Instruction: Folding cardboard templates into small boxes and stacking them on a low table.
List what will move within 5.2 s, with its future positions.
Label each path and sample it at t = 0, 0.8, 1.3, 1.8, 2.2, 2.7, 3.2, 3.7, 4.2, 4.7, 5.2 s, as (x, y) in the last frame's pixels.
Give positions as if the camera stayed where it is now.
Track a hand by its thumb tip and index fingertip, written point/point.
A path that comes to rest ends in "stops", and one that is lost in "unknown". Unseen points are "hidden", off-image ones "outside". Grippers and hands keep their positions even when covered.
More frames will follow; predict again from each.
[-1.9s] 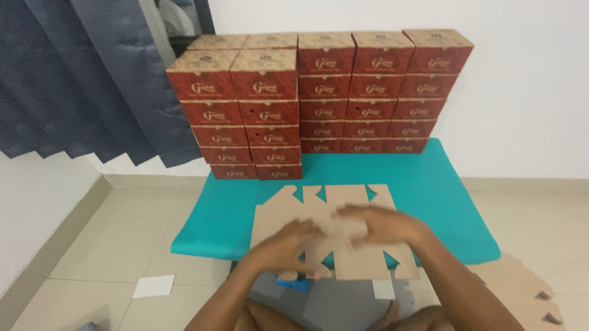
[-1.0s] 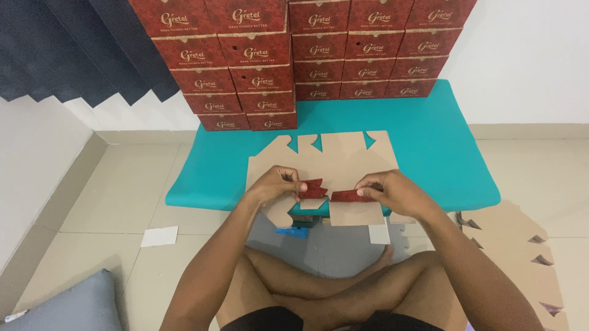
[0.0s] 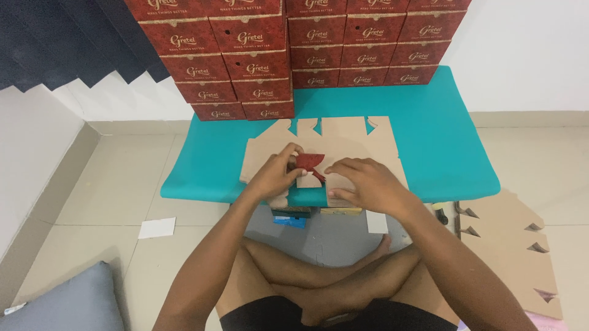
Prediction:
left hand: (301, 172)/(302, 156) (303, 182)/(303, 180) (305, 186)/(308, 178) (297, 212)/(300, 203) (294, 198)/(300, 197) (301, 186)/(297, 183) (305, 185)/(308, 181) (328, 171)/(331, 167) (336, 173)/(344, 167) (328, 172)/(337, 164) (327, 170)/(330, 167)
right hand: (334, 191)/(331, 173) (322, 173)/(320, 173) (322, 173)/(317, 174) (358, 201)/(349, 196) (357, 187)/(353, 189) (354, 196)/(356, 194) (354, 174)/(349, 173) (348, 167)/(343, 171) (351, 165)/(346, 166) (389, 223)/(382, 185) (404, 170)/(396, 166)

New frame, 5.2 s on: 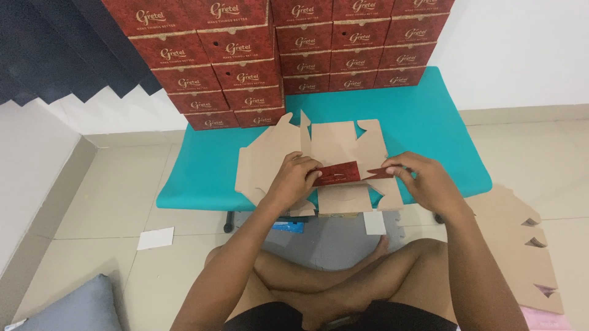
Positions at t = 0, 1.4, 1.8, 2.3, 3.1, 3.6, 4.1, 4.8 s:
red and tan cardboard box template: (322, 154) (327, 150) (367, 161) (349, 153) (344, 145) stops
left hand: (318, 173)/(321, 170) (329, 174)/(333, 172) (315, 156)/(320, 142) (301, 180)/(310, 183) (312, 157)/(311, 150) (318, 161)/(317, 155) (317, 162)/(321, 157) (316, 164)/(322, 166)
right hand: (393, 170)/(385, 166) (354, 170)/(355, 174) (325, 153)/(331, 158) (341, 201)/(328, 178) (339, 158)/(332, 158) (336, 159)/(327, 162) (375, 170)/(346, 161) (353, 154)/(349, 152)

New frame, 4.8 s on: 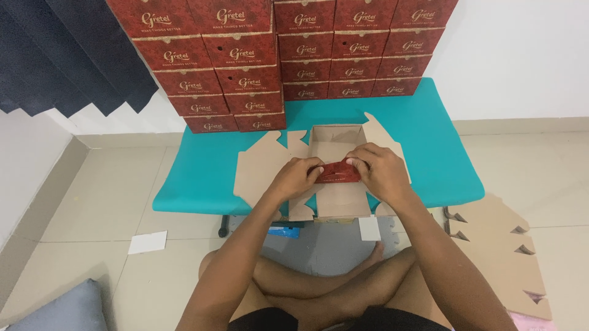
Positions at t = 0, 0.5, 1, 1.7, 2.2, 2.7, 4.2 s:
red and tan cardboard box template: (345, 152) (344, 151) (330, 153) (312, 144) (317, 162) stops
left hand: (316, 170)/(322, 172) (321, 173)/(325, 178) (328, 177)/(328, 171) (265, 129)/(263, 113) (289, 161)/(282, 149) (279, 159)/(283, 138) (283, 151)/(283, 132)
right hand: (353, 160)/(349, 158) (346, 172)/(342, 166) (351, 176)/(345, 172) (356, 125)/(356, 101) (343, 157)/(349, 138) (351, 159)/(350, 144) (350, 144)/(351, 135)

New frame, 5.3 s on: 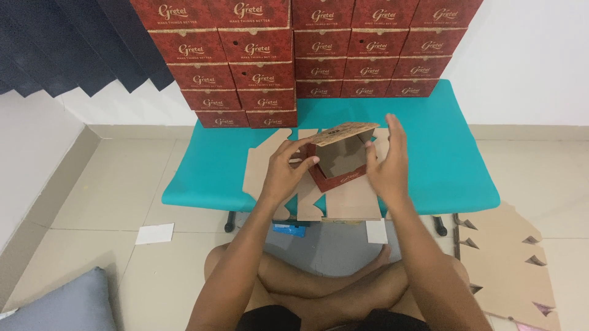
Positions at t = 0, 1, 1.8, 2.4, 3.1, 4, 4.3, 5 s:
red and tan cardboard box template: (340, 157) (336, 152) (335, 156) (334, 156) (333, 155) (329, 151) (328, 150) (325, 111)
left hand: (317, 157)/(312, 139) (317, 165)/(313, 149) (321, 171)/(305, 147) (315, 168)/(302, 144) (316, 167)/(307, 146) (309, 163)/(300, 143) (310, 156)/(297, 145) (305, 132)/(297, 127)
right hand: (371, 142)/(388, 114) (324, 172)/(323, 169) (367, 144)/(364, 128) (368, 156)/(360, 132) (363, 159)/(358, 144) (350, 156)/(359, 134) (352, 158)/(358, 142) (336, 121)/(349, 105)

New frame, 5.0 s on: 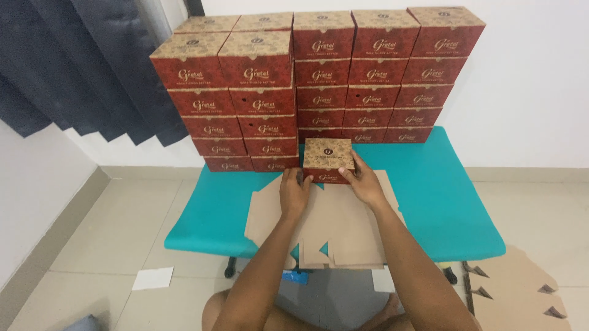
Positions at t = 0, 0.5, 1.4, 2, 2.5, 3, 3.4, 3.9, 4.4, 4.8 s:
red and tan cardboard box template: (328, 217) (328, 217) (328, 217) (333, 218) (333, 213) (333, 211) (332, 210) (332, 210) (337, 209) (337, 208)
left hand: (310, 177)/(303, 173) (313, 187)/(306, 173) (314, 186)/(305, 174) (327, 236)/(325, 216) (312, 252)/(317, 241) (319, 234)/(319, 233) (324, 232)/(324, 232) (328, 233)/(327, 232) (346, 234)/(349, 232) (344, 231)/(347, 228)
right hand: (339, 168)/(352, 153) (337, 160)/(347, 147) (340, 158)/(357, 141) (362, 282)/(354, 238) (374, 232)/(368, 230) (367, 230)/(366, 241) (368, 229)/(368, 242) (365, 230)/(365, 242) (367, 226)/(366, 234) (394, 280)/(388, 223)

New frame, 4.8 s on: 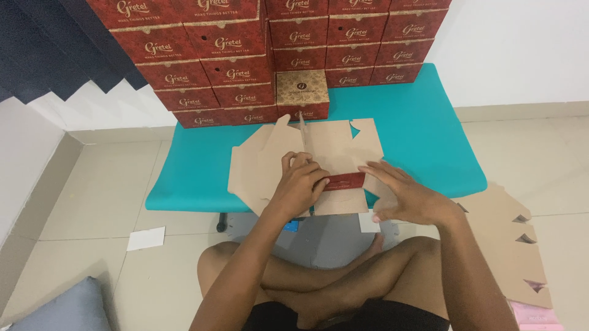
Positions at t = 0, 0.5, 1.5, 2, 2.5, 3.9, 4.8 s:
red and tan cardboard box template: (318, 156) (317, 156) (320, 153) (365, 171) (336, 160) (334, 146) (340, 145)
left hand: (326, 179)/(329, 177) (322, 177)/(324, 177) (324, 180)/(326, 180) (322, 172)/(323, 160) (307, 197)/(313, 196) (315, 167)/(317, 162) (316, 170)/(323, 157)
right hand: (375, 222)/(369, 168) (379, 184)/(374, 183) (348, 177)/(344, 173) (329, 175)/(330, 169) (334, 197)/(320, 173) (328, 162)/(320, 164) (335, 160)/(322, 157)

